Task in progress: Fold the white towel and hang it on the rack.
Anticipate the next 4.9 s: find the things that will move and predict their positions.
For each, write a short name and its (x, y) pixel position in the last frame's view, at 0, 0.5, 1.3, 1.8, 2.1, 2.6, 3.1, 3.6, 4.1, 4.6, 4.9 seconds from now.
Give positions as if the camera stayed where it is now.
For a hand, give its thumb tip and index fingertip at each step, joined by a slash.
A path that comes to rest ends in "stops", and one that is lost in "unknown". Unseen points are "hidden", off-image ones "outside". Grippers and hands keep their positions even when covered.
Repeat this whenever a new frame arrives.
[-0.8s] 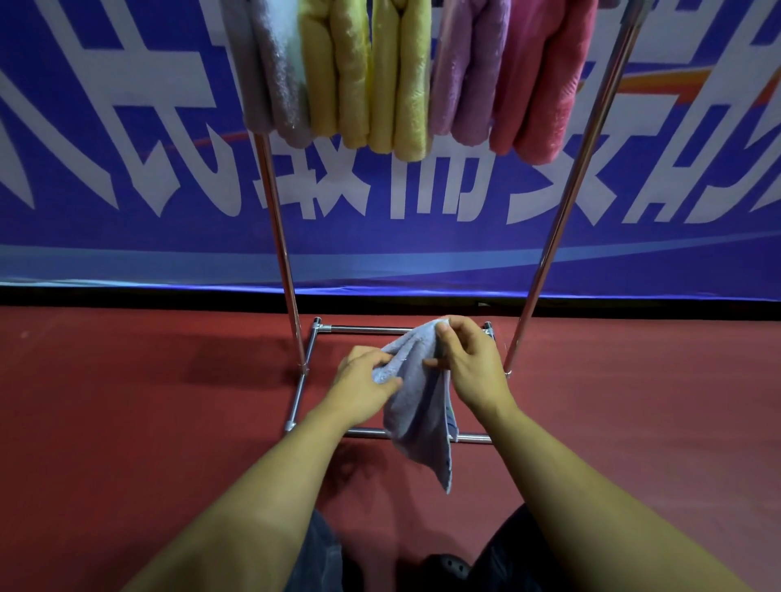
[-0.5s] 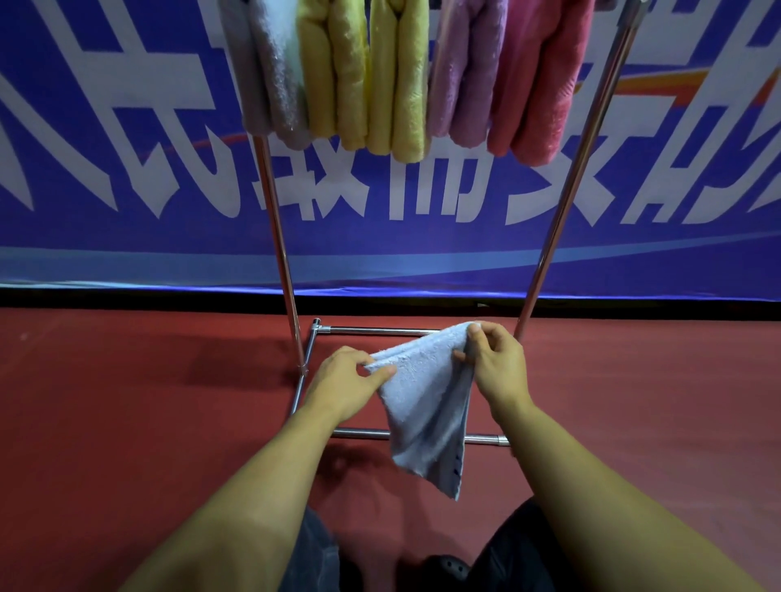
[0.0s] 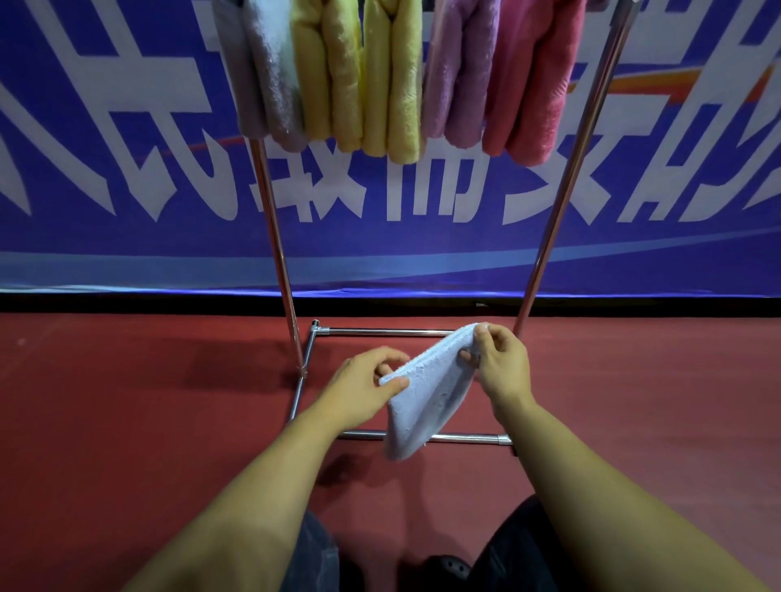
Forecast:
white towel: (427, 391) (456, 410) (393, 432) (407, 407) (408, 406) (400, 401) (401, 404) (400, 304) (401, 307) (403, 396) (404, 391)
left hand: (406, 380)/(409, 365) (425, 410)/(458, 376) (390, 373)/(397, 368) (374, 361)/(395, 354) (399, 361)/(386, 354) (399, 345)/(394, 343) (412, 331)/(411, 333) (404, 170)/(401, 182) (406, 178)/(399, 191) (374, 286)/(369, 284) (373, 296)/(414, 329)
right hand: (481, 326)/(471, 333) (477, 327)/(467, 335) (405, 366)/(403, 373) (398, 368)/(403, 364) (415, 351)/(419, 353) (419, 335)/(415, 332) (397, 360)/(403, 320) (383, 376)/(393, 364) (391, 351)/(398, 309) (394, 345)/(407, 278) (404, 336)/(414, 278)

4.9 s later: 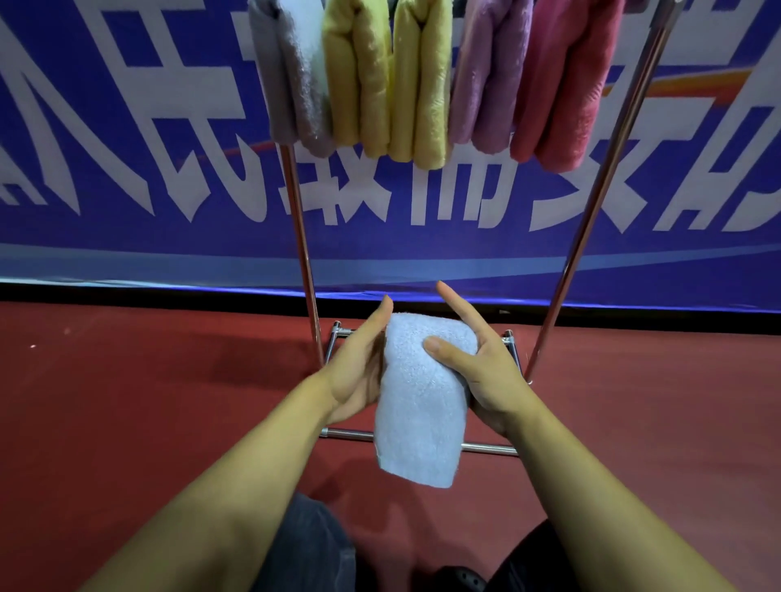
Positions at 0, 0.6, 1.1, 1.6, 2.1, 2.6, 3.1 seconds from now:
white towel: (422, 398) (420, 395) (409, 375) (418, 365) (422, 364) (431, 354) (588, 176)
left hand: (395, 301)/(434, 335) (425, 340)/(427, 345) (400, 319)/(399, 315) (402, 321)/(412, 336) (408, 323)/(420, 337) (412, 327)/(414, 333) (543, 133)/(549, 152)
right hand: (424, 342)/(436, 285) (425, 336)/(440, 297) (420, 342)/(410, 363) (435, 333)/(421, 350) (426, 335)/(411, 363) (445, 337)/(434, 354) (652, 152)/(618, 154)

